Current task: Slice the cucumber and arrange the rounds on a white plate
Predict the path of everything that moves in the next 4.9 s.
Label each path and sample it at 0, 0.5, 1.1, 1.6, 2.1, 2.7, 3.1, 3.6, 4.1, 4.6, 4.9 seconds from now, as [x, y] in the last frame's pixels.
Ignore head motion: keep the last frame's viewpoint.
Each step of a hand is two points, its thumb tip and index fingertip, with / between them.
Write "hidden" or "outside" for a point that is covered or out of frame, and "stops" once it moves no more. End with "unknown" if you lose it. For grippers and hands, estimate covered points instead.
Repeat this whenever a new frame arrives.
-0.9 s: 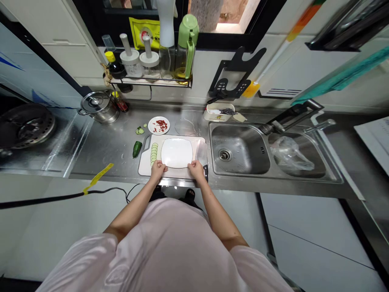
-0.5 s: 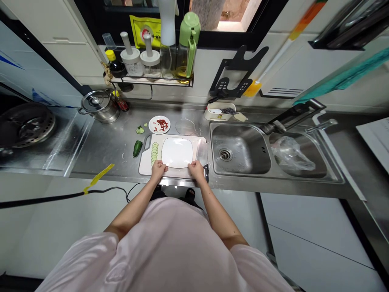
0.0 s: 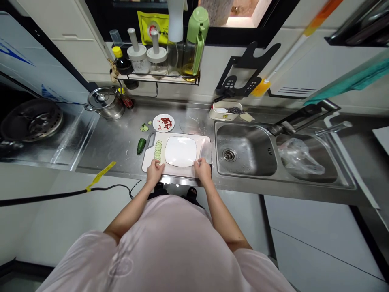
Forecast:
thin round cucumber slice: [157, 161] [157, 162] [157, 161] [173, 154] [175, 153] [177, 151] [178, 147] [179, 144] [179, 142] stops
left hand: [164, 165]/[160, 163] [156, 163]/[154, 162] [157, 162]/[155, 163] [172, 154]/[170, 152] [172, 150]/[169, 149] [177, 148]/[175, 145] [180, 149]/[176, 143] [181, 147]/[178, 141] [178, 144]/[178, 139] stops
right hand: [196, 162]/[198, 161] [197, 162]/[197, 160] [196, 162]/[196, 161] [177, 154]/[175, 152] [179, 151]/[177, 153] [181, 151]/[178, 151] [182, 150]/[181, 151] [183, 148]/[181, 149] [183, 145]/[182, 146] [184, 144]/[183, 144] [183, 143]/[184, 143]

